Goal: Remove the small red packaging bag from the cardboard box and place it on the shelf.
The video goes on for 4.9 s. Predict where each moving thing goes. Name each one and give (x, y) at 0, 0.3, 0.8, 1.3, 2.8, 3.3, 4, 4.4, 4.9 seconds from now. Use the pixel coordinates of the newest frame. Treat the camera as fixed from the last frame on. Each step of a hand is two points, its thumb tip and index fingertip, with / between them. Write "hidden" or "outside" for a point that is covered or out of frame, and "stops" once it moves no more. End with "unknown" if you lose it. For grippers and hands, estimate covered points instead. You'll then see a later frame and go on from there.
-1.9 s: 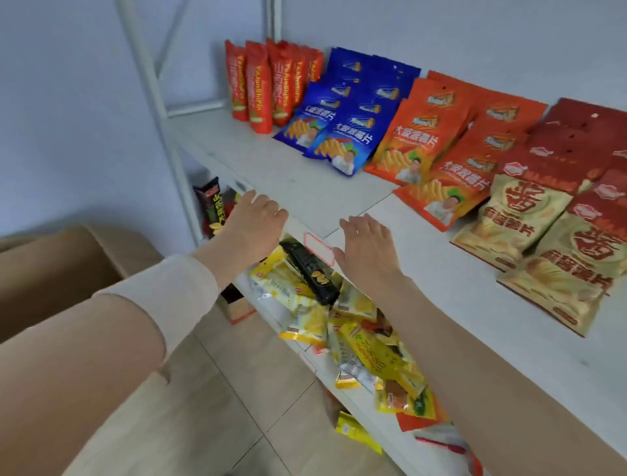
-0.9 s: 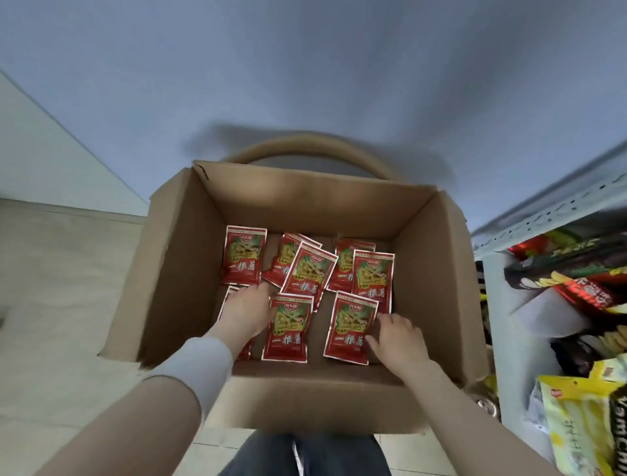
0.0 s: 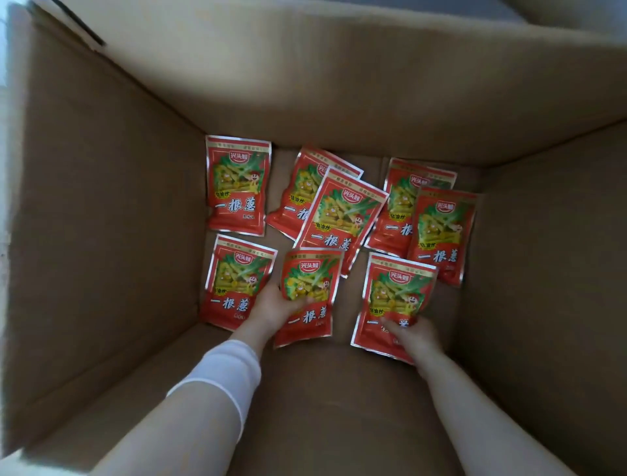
small red snack packet: (394, 307) (423, 317) outside hidden hidden hidden hidden hidden hidden
right hand: (377, 317)/(390, 318) (403, 336)/(417, 322) outside unknown

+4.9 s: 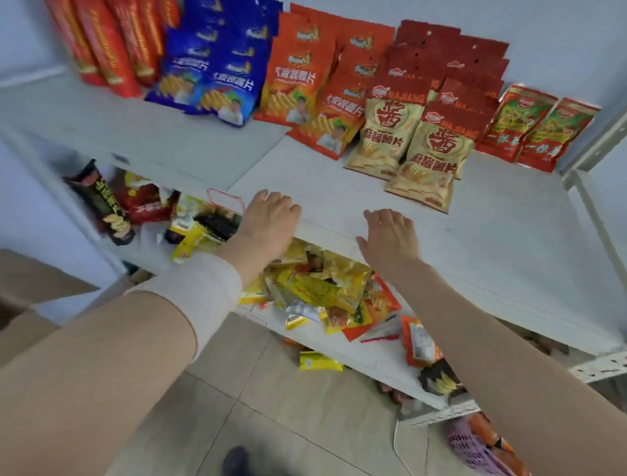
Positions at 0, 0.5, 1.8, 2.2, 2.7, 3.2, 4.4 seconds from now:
small red snack packet: hidden outside outside outside outside outside (496, 149)
small red snack packet: hidden outside outside outside outside outside (571, 176)
left hand: (286, 220)/(294, 207) outside outside outside outside outside (499, 147)/(485, 148)
right hand: (358, 232)/(367, 207) (23, 297)/(35, 268) (12, 368)/(37, 333) (3, 371)/(21, 361) outside outside (542, 197)/(550, 199)

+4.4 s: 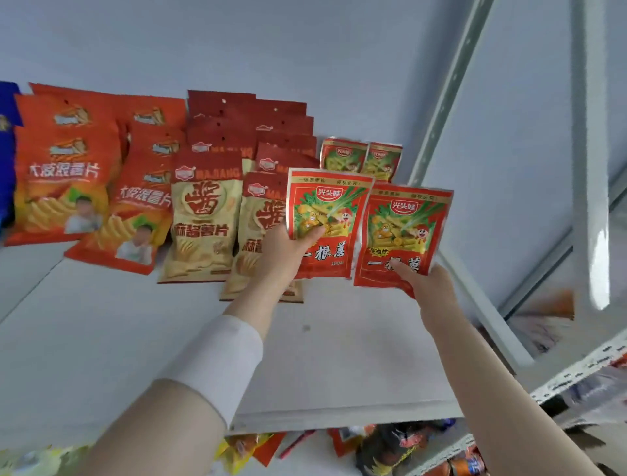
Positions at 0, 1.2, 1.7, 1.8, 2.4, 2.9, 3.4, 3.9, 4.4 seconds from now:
small red snack packet: (325, 223) (337, 180) (341, 178) (340, 171) stops
small red snack packet: (402, 238) (381, 190) (379, 188) (380, 177) stops
left hand: (325, 223)/(314, 224) (342, 174)/(323, 171) (355, 178)/(327, 149) (360, 181)/(350, 148) (228, 296)/(233, 262) outside unknown
right hand: (387, 260)/(395, 260) (377, 197)/(397, 196) (380, 201)/(407, 195) (383, 205)/(410, 193) (299, 295)/(306, 262) outside unknown

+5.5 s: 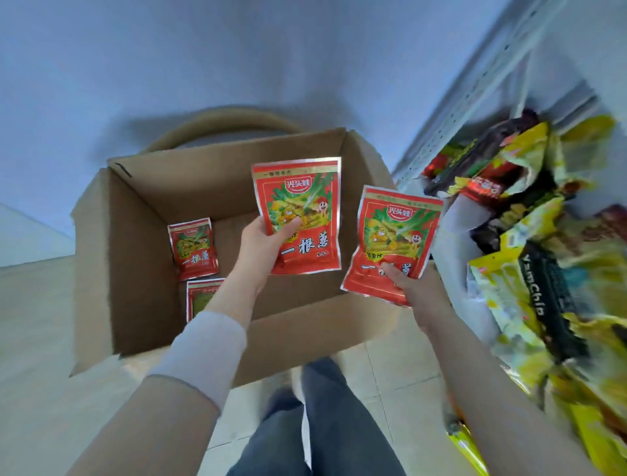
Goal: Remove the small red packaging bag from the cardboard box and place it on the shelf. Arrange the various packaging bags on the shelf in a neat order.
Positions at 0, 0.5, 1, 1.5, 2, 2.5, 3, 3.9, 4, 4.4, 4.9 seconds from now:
small red snack packet: (300, 216) outside hidden hidden outside outside outside stops
small red snack packet: (393, 244) outside hidden hidden hidden hidden hidden hidden hidden hidden hidden
left hand: (297, 215)/(287, 215) outside unknown
right hand: (378, 262)/(390, 254) outside unknown

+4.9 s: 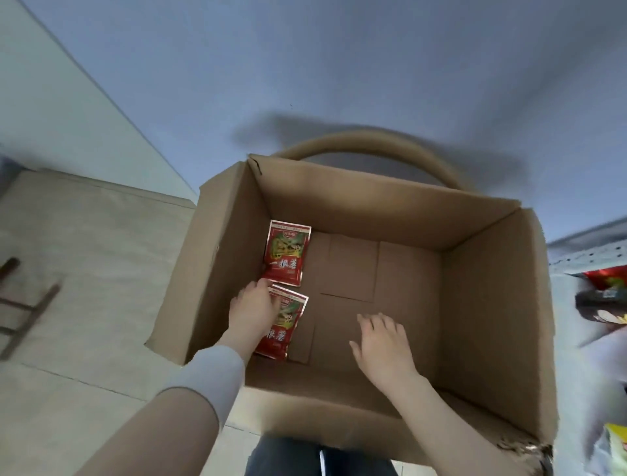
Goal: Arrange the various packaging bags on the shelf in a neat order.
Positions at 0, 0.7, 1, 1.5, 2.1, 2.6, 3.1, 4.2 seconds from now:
small red snack packet: (286, 252) (294, 254) (300, 254) (297, 248) (505, 398) hidden hidden hidden
small red snack packet: (280, 322) (281, 314) (285, 317) (352, 309) outside hidden hidden hidden
left hand: (282, 294)/(270, 281) (292, 262)/(265, 252) (301, 260)/(288, 258) (301, 249)/(294, 246) (514, 423)/(490, 392) unknown
right hand: (348, 334)/(357, 307) (278, 338)/(287, 341) (272, 335)/(280, 339) (344, 326)/(350, 321) outside unknown

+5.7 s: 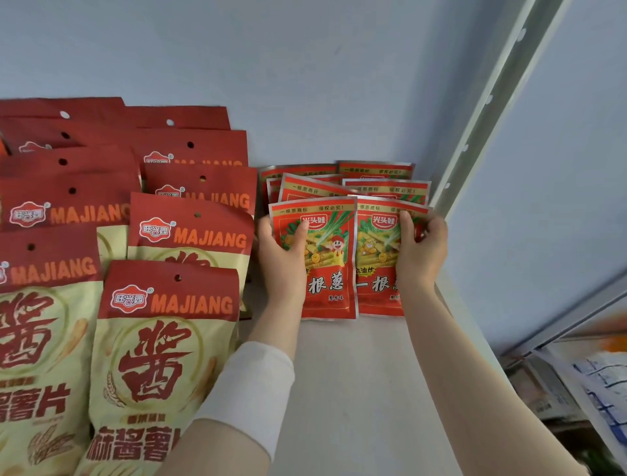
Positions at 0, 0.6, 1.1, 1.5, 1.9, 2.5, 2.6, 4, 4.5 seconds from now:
small red snack packet: (312, 184) (302, 170) (302, 170) (299, 173) stops
small red snack packet: (387, 185) (384, 170) (382, 170) (378, 171) (371, 169) stops
small red snack packet: (306, 193) (309, 182) (308, 183) (298, 187) (296, 187) stops
small red snack packet: (386, 193) (387, 185) (386, 185) (378, 184) (372, 181) (358, 188) stops
small red snack packet: (386, 255) (381, 246) (380, 246) (377, 246) (373, 245) (373, 254) stops
cream and maroon Majiang chip bag: (41, 348) (41, 348) (41, 348) (41, 348) (41, 348) (41, 348) (41, 348) (48, 333) (68, 324)
cream and maroon Majiang chip bag: (162, 378) (162, 378) (162, 378) (162, 378) (162, 378) (162, 378) (162, 378) (182, 334) (193, 322)
left hand: (303, 217)/(285, 214) (301, 210)/(276, 205) (303, 219)/(275, 200) (315, 230)/(287, 206) (314, 231)/(291, 208) (320, 217)/(323, 178) (297, 219)/(299, 195) (37, 370)/outside (66, 362)/(22, 335)
right hand: (404, 209)/(410, 214) (400, 205)/(410, 213) (389, 208)/(420, 199) (381, 210)/(416, 194) (377, 211)/(413, 193) (369, 213)/(388, 175) (357, 221)/(376, 178) (141, 405)/(199, 375) (159, 385)/(217, 354)

